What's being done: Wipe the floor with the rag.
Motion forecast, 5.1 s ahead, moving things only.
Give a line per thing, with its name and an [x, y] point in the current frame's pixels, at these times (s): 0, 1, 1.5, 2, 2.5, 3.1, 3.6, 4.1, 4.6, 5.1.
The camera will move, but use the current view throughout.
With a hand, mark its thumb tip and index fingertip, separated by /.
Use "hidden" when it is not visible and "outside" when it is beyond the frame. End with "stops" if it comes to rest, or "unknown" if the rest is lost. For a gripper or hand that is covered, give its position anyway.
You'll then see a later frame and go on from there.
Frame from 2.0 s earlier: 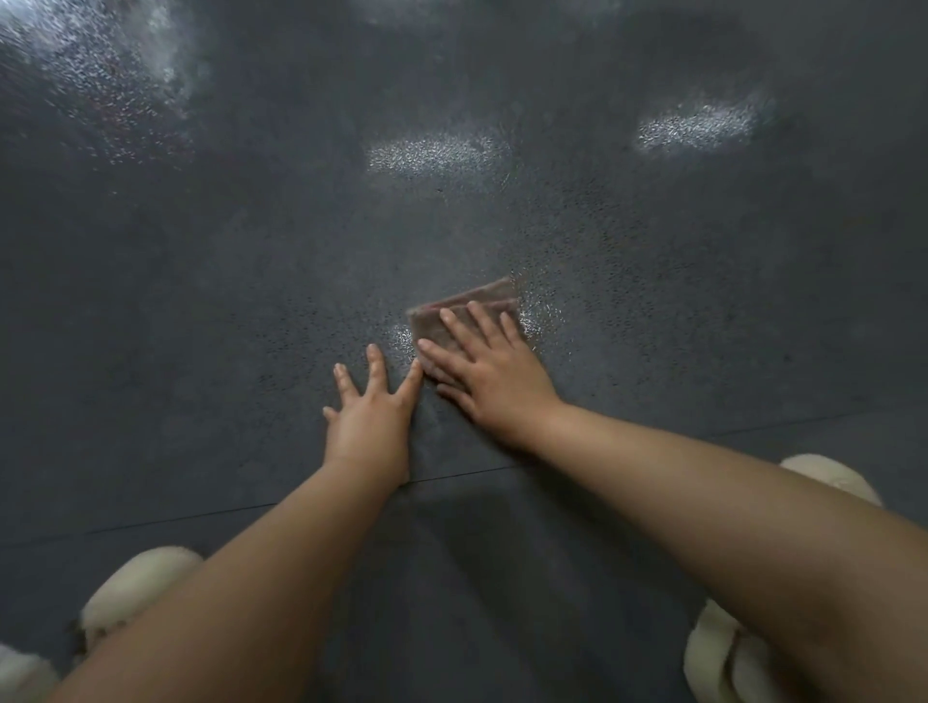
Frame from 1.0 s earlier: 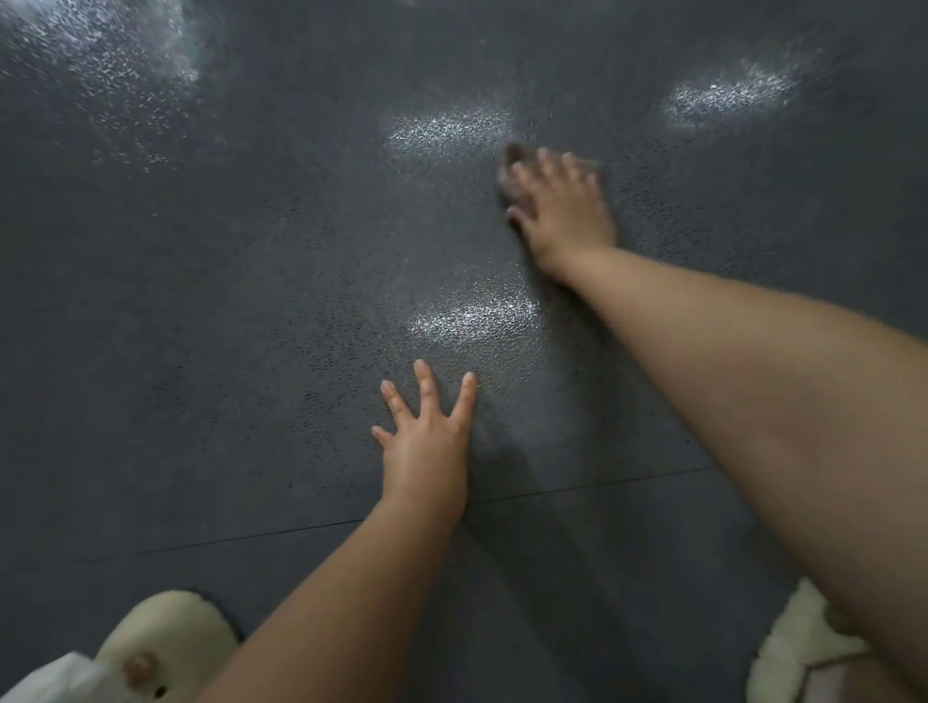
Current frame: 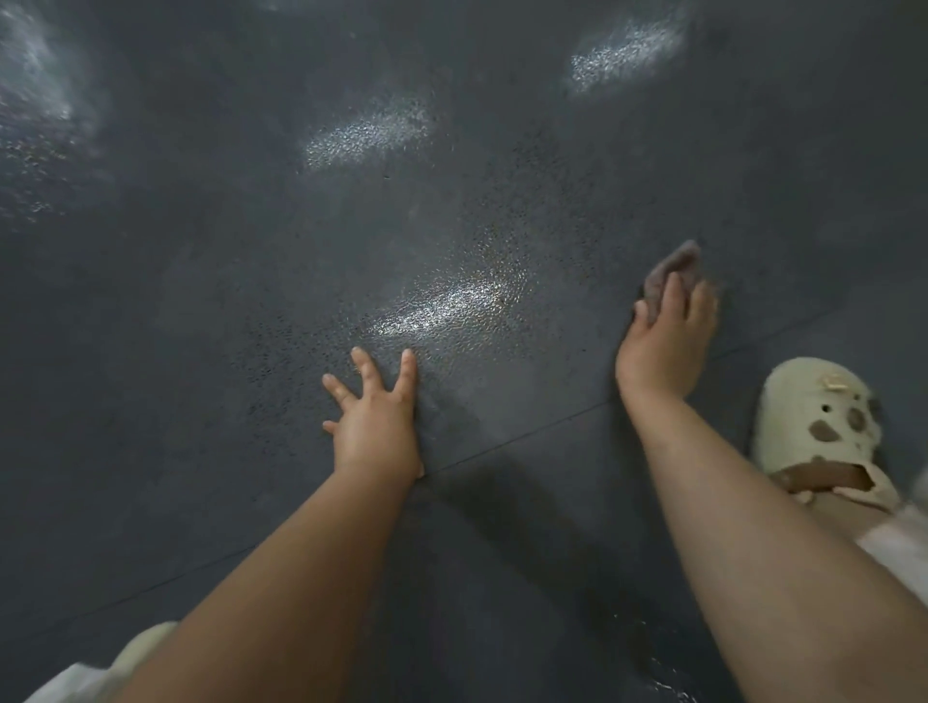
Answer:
brown rag: [674, 283] [315, 442] [258, 448] [284, 415] [125, 582] [147, 561] [207, 492] [55, 388] [199, 437] [181, 355]
left hand: [413, 461]/[403, 344] [267, 492]/[260, 407] [222, 525]/[178, 448] [178, 538]/[159, 452] [53, 657]/[15, 527] [88, 623]/[43, 543] [140, 480]/[135, 429] [6, 390]/[34, 357] [244, 476]/[219, 408] [214, 402]/[215, 350]
right hand: [642, 305]/[668, 282] [300, 501]/[268, 452] [273, 520]/[252, 489] [255, 457]/[251, 396] [194, 561]/[202, 503] [206, 478]/[222, 451] [202, 465]/[208, 439] [81, 381]/[63, 358] [251, 406]/[242, 383] [195, 361]/[225, 323]

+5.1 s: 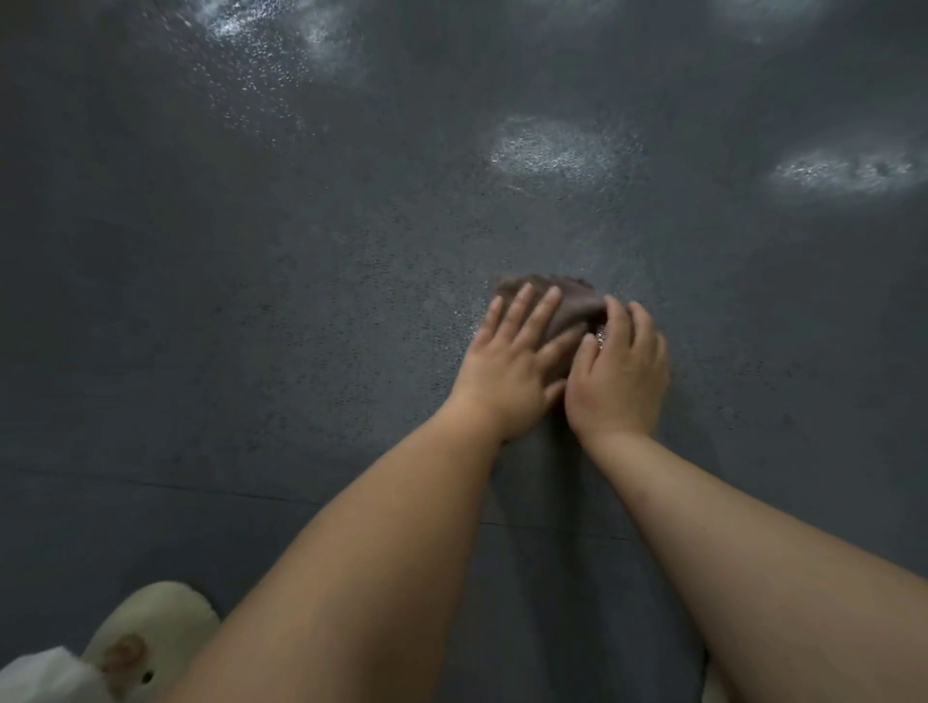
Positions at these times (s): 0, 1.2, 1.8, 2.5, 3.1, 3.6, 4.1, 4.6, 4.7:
brown rag: [551, 319] [160, 293] [239, 340] [411, 435] [64, 485] [449, 501] [270, 417] [588, 524] [601, 525]
left hand: [568, 377]/[574, 327] [215, 286]/[163, 262] [293, 359]/[251, 310] [455, 497]/[444, 444] [120, 448]/[52, 450] [490, 589]/[477, 524] [322, 427]/[278, 383] [629, 621]/[640, 534] [614, 611]/[643, 538]
right hand: [591, 336]/[608, 309] [484, 322]/[519, 277] [439, 368]/[468, 316] [465, 391]/[469, 347] [430, 441]/[445, 382] [498, 469]/[503, 427] [538, 489]/[537, 448] [650, 505]/[642, 468] [673, 522]/[659, 481]

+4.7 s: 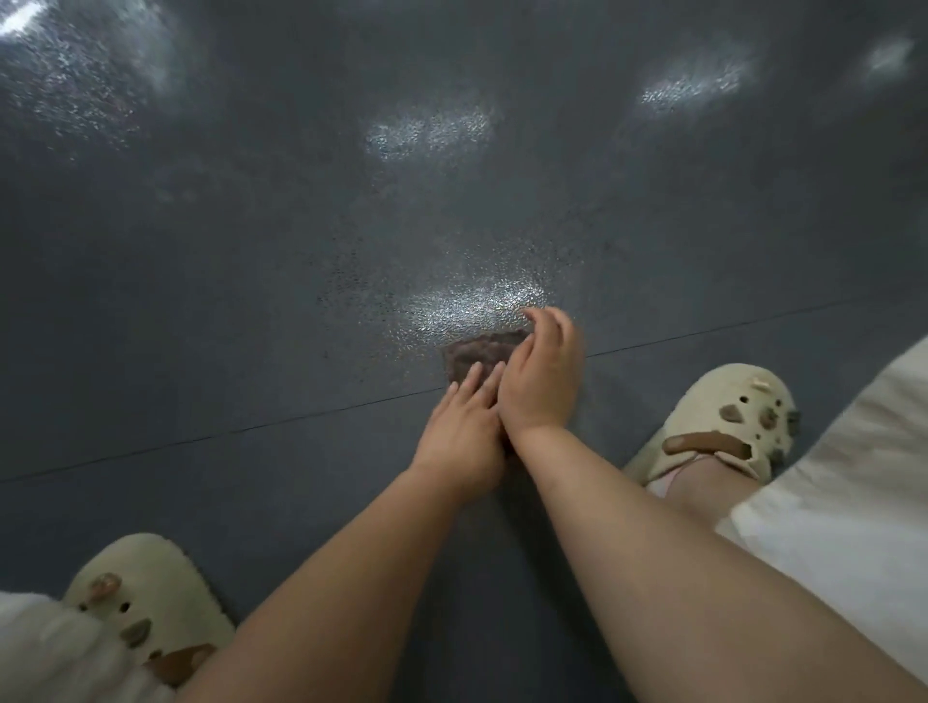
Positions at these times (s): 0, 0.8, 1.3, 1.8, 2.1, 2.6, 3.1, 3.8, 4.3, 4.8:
brown rag: [486, 362] [507, 372] [583, 357] [695, 344] [629, 394] [662, 355] [744, 428] [858, 415] [885, 296] [922, 385]
left hand: [511, 422]/[522, 363] [445, 433]/[433, 356] [444, 465]/[432, 360] [446, 471]/[432, 365] [446, 468]/[433, 366] [454, 414]/[443, 347] [686, 440]/[693, 377] [672, 445]/[704, 378] [666, 458]/[702, 378] [667, 458]/[704, 378]
right hand: [531, 334]/[521, 315] [493, 412]/[493, 368] [550, 380]/[558, 343] [665, 359]/[686, 324] [589, 410]/[605, 378] [641, 375]/[650, 333] [699, 436]/[715, 426] [809, 405]/[857, 381] [843, 292]/[867, 262] [883, 373]/[927, 366]

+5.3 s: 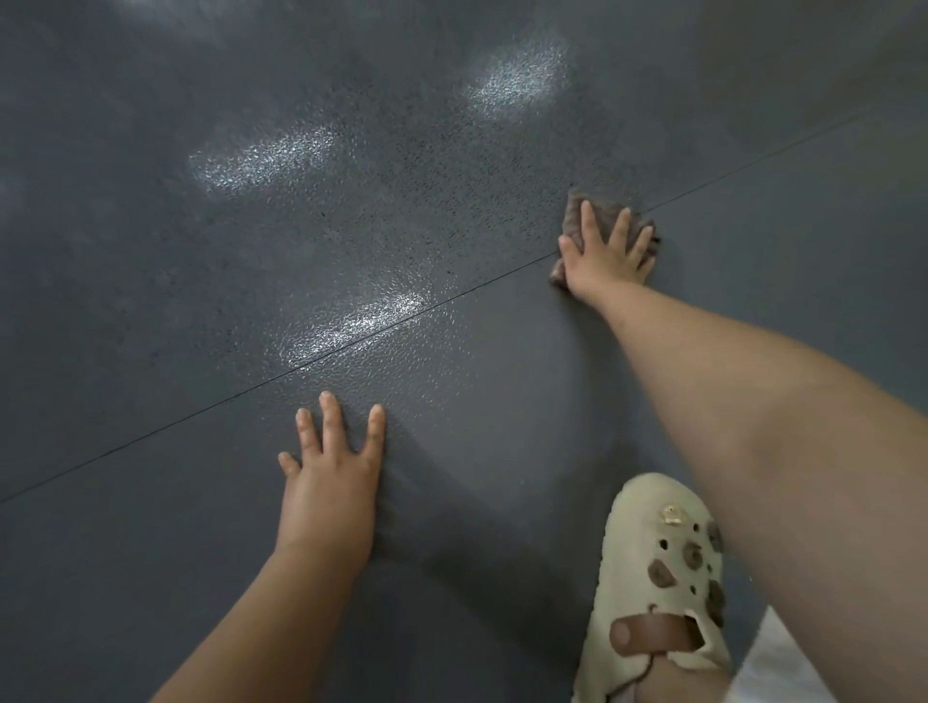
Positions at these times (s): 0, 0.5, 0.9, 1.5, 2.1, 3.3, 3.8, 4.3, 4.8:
brown rag: [605, 236] [618, 357] [376, 500] [84, 683] outside outside [1, 601] outside outside
left hand: [354, 499]/[374, 393] [363, 526]/[373, 396] [238, 638]/[204, 517] outside outside outside [53, 657]/[69, 579] outside [19, 373]/outside
right hand: [563, 236]/[589, 205] [582, 350]/[619, 328] [292, 559]/[331, 499] outside/[53, 691] outside outside outside/[17, 459] [66, 474]/[104, 408] [74, 485]/[102, 410]

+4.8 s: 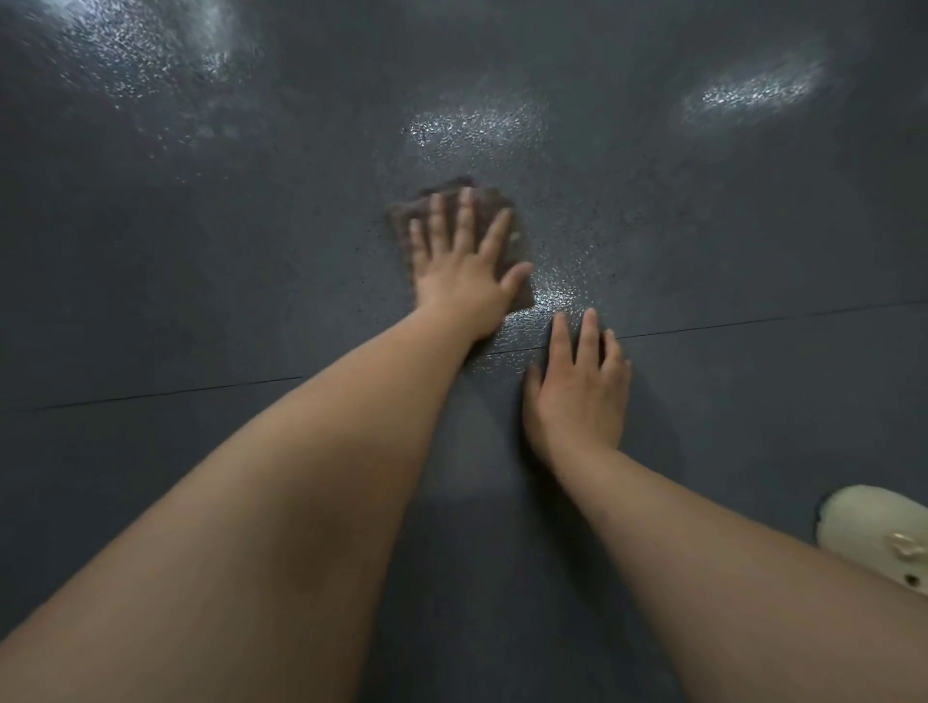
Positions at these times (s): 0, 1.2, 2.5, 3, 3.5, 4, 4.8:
brown rag: [463, 242] [402, 388] [430, 204] [131, 209] [241, 249] [42, 460] [7, 591]
left hand: [522, 257]/[498, 200] [450, 419]/[438, 353] [463, 231]/[464, 176] [183, 180]/[129, 160] [294, 262]/[263, 215] [139, 414]/[68, 404] [106, 520]/[19, 539]
right hand: [535, 358]/[565, 306] [471, 485]/[500, 428] [449, 251]/[461, 198] [346, 260]/[354, 209] [345, 343]/[347, 284] [302, 423]/[301, 357] [313, 511]/[310, 439]

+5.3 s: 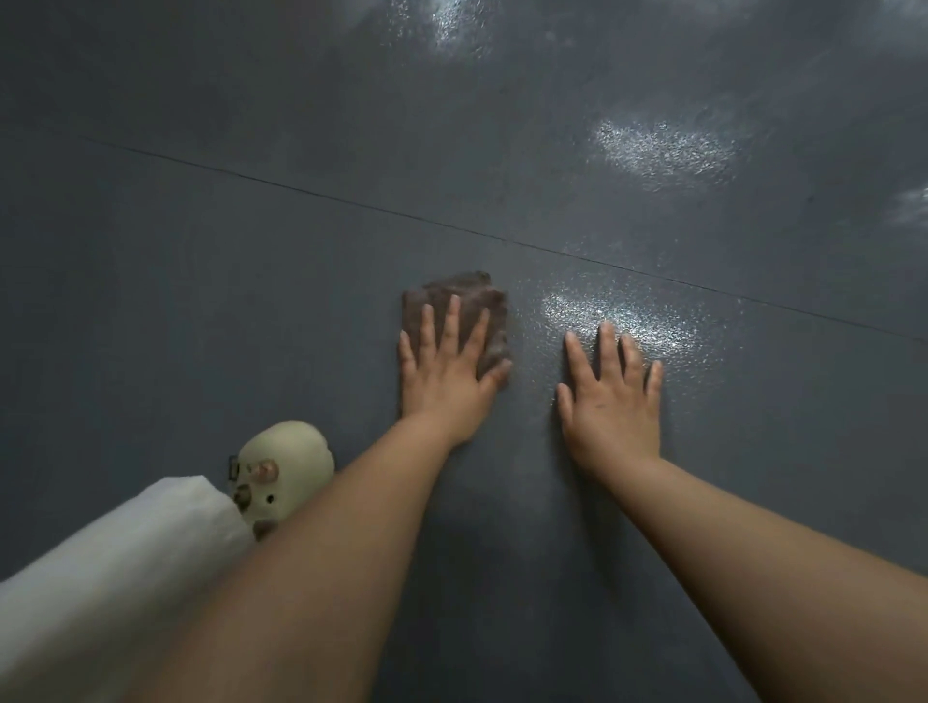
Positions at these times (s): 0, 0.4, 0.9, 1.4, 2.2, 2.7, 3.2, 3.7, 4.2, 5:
brown rag: [455, 329] [237, 368] [488, 407] [278, 414] [608, 476] [672, 337] [572, 364] [652, 425] [818, 396] [764, 430]
left hand: [503, 356]/[477, 301] [279, 341]/[230, 343] [542, 449]/[521, 424] [311, 406]/[269, 386] [532, 485]/[530, 397] [516, 541]/[497, 424] [513, 546]/[496, 428] [511, 551]/[495, 430] [513, 549]/[498, 430] [537, 567]/[561, 465]
right hand: [559, 380]/[574, 324] [560, 380]/[575, 323] [562, 379]/[576, 324] [565, 381]/[575, 325] [529, 531]/[543, 471] [607, 351]/[639, 289] [550, 395]/[541, 343] [591, 454]/[602, 405] [777, 418]/[785, 373] [733, 462]/[748, 405]

